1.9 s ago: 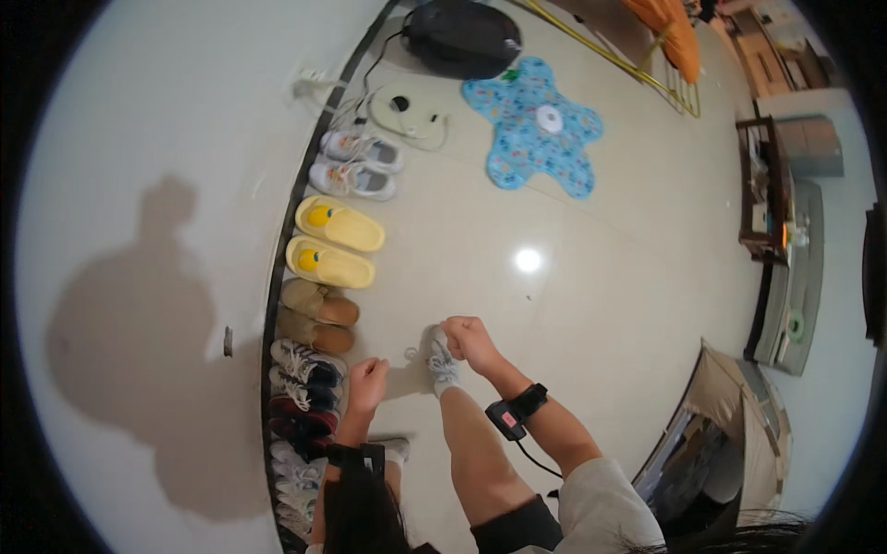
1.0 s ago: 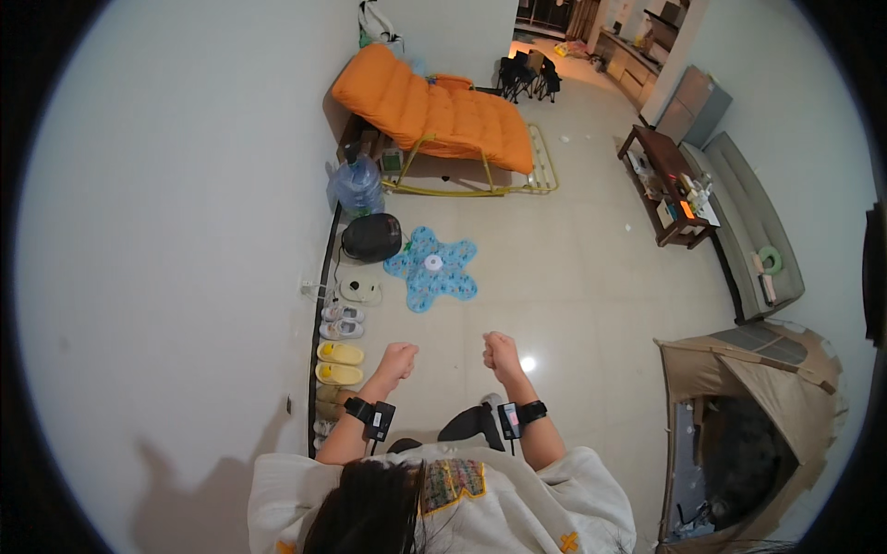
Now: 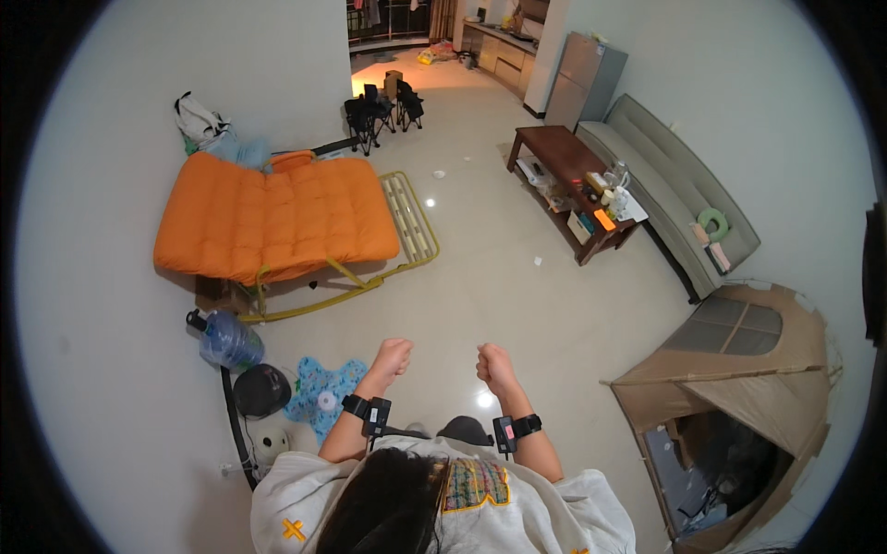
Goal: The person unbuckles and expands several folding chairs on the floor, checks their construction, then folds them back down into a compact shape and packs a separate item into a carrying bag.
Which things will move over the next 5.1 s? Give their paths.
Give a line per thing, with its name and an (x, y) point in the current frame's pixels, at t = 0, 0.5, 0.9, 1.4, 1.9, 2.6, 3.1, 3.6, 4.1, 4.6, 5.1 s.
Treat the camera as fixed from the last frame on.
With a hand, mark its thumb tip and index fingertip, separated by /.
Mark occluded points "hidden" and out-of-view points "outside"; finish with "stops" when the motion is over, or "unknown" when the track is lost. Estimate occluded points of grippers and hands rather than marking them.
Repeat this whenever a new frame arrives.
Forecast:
black folding camping chair: (409, 105) (409, 105) (409, 105) (409, 105) (409, 105) (409, 105) (409, 105) (423, 103) (426, 110) (417, 115) (407, 109)
left hand: (415, 344)/(405, 352) (494, 166)/(489, 167) (473, 110)/(470, 110) (467, 67)/(465, 68) (447, 50)/(446, 49) (418, 42)/(418, 42) (412, 52)/(411, 53) (414, 65)/(411, 65) (413, 72)/(414, 71) (417, 77)/(418, 76) (422, 77)/(420, 76)
right hand: (481, 346)/(493, 358) (529, 173)/(535, 175) (506, 104)/(511, 105) (491, 68)/(495, 69) (464, 47)/(467, 47) (433, 38)/(436, 37) (424, 45)/(426, 44) (419, 66)/(418, 67) (430, 78)/(428, 79) stops

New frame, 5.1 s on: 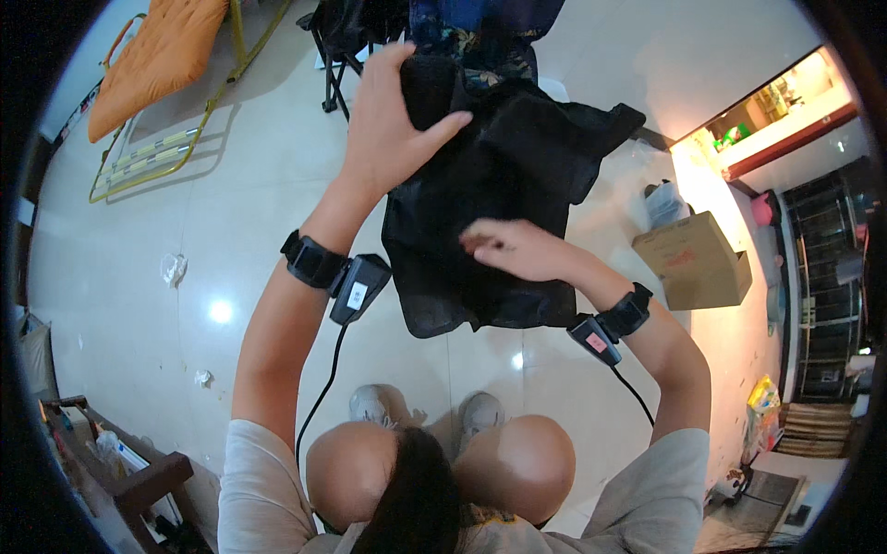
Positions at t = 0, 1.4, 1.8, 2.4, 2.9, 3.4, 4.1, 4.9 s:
left hand: (462, 109)/(423, 51) (435, 169)/(436, 156) (436, 166)/(433, 151) (442, 171)/(435, 158) (444, 166)/(441, 149) (431, 185)/(425, 159) (431, 278)/(423, 204) (442, 257)/(440, 204)
right hand: (480, 255)/(469, 239) (533, 126)/(530, 110) (535, 100)/(542, 92) (522, 84)/(527, 65) (456, 168)/(476, 135) (516, 211)/(525, 201) (548, 199)/(548, 191) (531, 298)/(549, 231)

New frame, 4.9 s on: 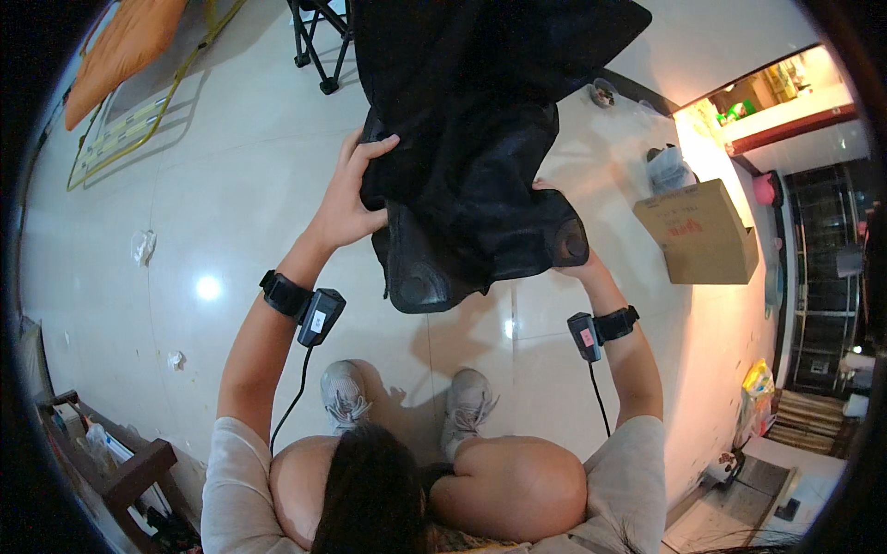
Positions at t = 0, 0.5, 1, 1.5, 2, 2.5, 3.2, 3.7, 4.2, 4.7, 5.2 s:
black folding camping chair: (474, 145) (472, 135) (474, 125) (483, 126) (497, 115) (479, 159) (487, 174) (502, 182) (409, 215) (432, 213) (420, 209)
left hand: (401, 208)/(396, 138) (406, 221)/(378, 124) (430, 197)/(409, 159) (430, 229)/(425, 153) (441, 214)/(420, 167) (437, 266)/(407, 217) (393, 204)/(388, 168) (409, 216)/(410, 210) (395, 221)/(397, 212) (409, 235)/(415, 217) (410, 244)/(407, 225)
right hand: (522, 263)/(543, 177) (501, 262)/(540, 185) (474, 225)/(491, 177) (484, 242)/(490, 183) (450, 209)/(463, 171) (467, 270)/(469, 223) (474, 226)/(486, 197) (509, 176)/(504, 124) (332, 109)/(350, 104) (384, 116)/(379, 71) (421, 97)/(413, 63)

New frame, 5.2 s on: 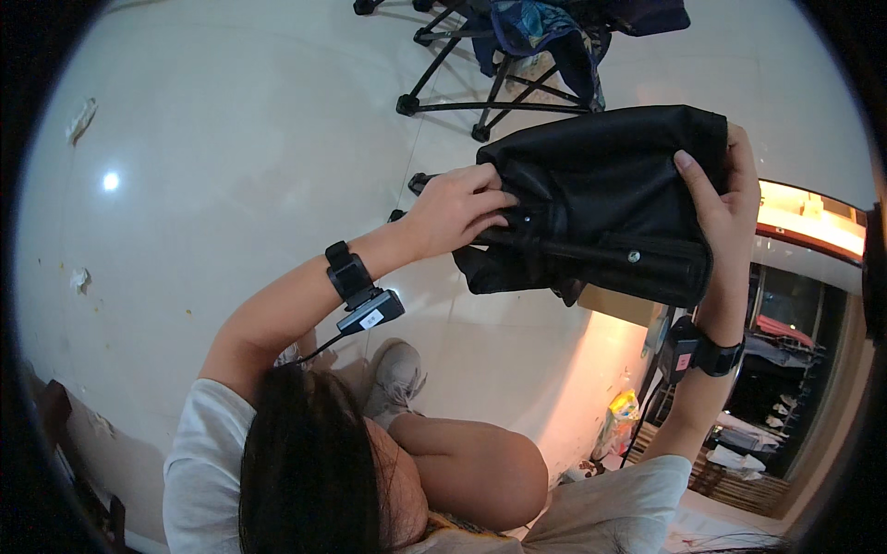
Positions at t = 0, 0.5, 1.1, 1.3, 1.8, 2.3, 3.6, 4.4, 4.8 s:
black folding camping chair: (582, 208) (572, 204) (575, 210) (578, 210) (587, 195) (590, 187) (604, 157) (676, 187) (665, 190)
left hand: (499, 219)/(509, 200) (484, 200)/(476, 195) (507, 188)/(481, 185) (492, 184)/(493, 170) (506, 181)/(533, 171) (492, 189)/(541, 164) (577, 164)/(570, 149) (652, 221)/(653, 176) (656, 194)/(648, 166)
right hand: (684, 155)/(693, 128) (683, 148)/(693, 127) (680, 151)/(691, 123) (683, 152)/(691, 126) (686, 149)/(700, 118) (700, 144)/(710, 113) (668, 203)/(653, 170) (675, 237)/(684, 202) (695, 205)/(690, 173)

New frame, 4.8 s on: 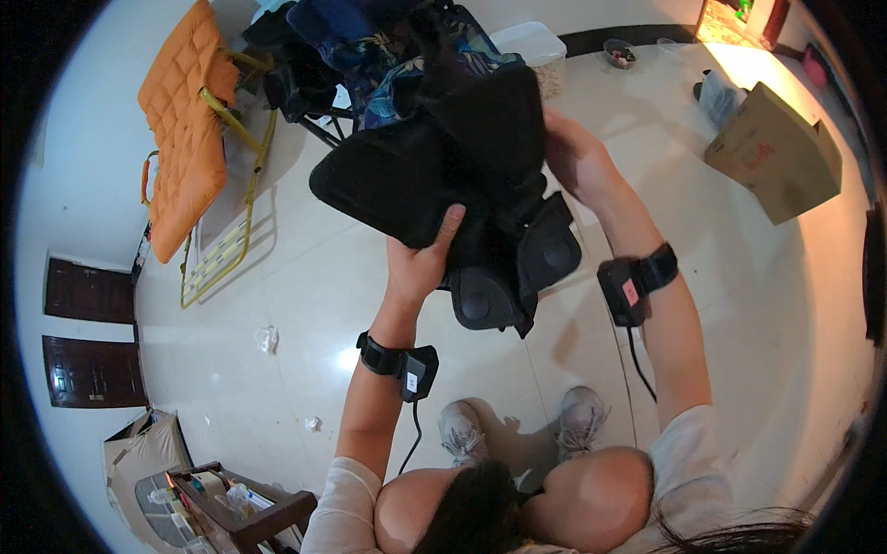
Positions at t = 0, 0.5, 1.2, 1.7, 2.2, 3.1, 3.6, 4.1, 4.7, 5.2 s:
black folding camping chair: (464, 187) (463, 193) (467, 185) (451, 185) (439, 201) (430, 201) (435, 186) (430, 184) (412, 204) (435, 204)
left hand: (457, 205)/(439, 191) (489, 249)/(456, 187) (412, 175)/(439, 143) (421, 181)/(440, 151) unknown
right hand: (525, 133)/(498, 112) (451, 141)/(437, 128) (520, 126)/(495, 124) (486, 210)/(465, 161) (444, 182)/(439, 176) (420, 185)/(414, 183) (417, 191)/(404, 172) (398, 196)/(391, 196) (391, 209)/(385, 214) (557, 142)/(535, 132)

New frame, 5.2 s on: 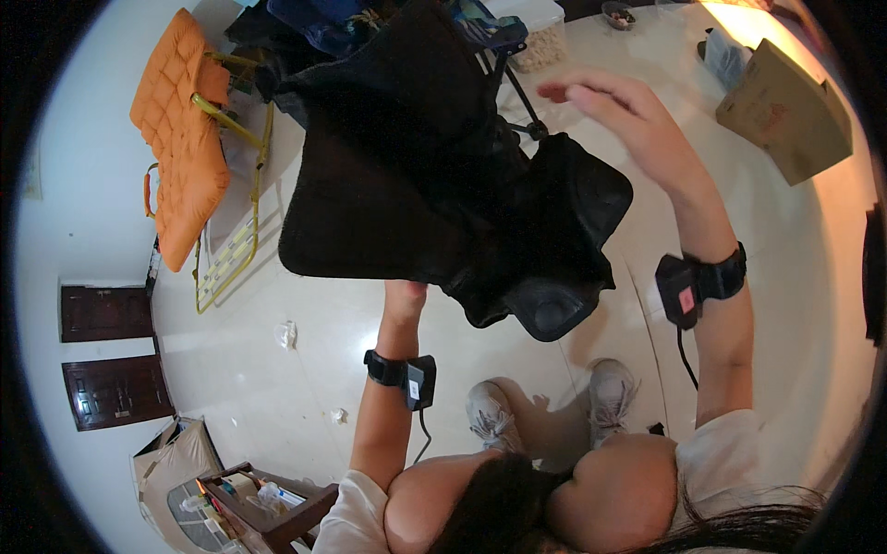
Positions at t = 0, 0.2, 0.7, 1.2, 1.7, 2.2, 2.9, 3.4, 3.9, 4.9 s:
black folding camping chair: (443, 180) (447, 177) (432, 163) (442, 173) (469, 204) (480, 195) (469, 181) (381, 197) (305, 242) (295, 257)
left hand: (429, 241)/(417, 210) (431, 231)/(425, 201) (424, 201)/(443, 175) (408, 195)/(438, 173) (391, 223)/(429, 202) (494, 275)/(469, 238) (489, 279)/(469, 248) (429, 287)/(425, 259) (341, 286)/(334, 268) (388, 323)/(387, 333)
right hand: (575, 97)/(549, 89) (571, 126)/(528, 123) (499, 140)/(464, 141) (520, 160)/(485, 148) (516, 208)/(509, 181) unknown

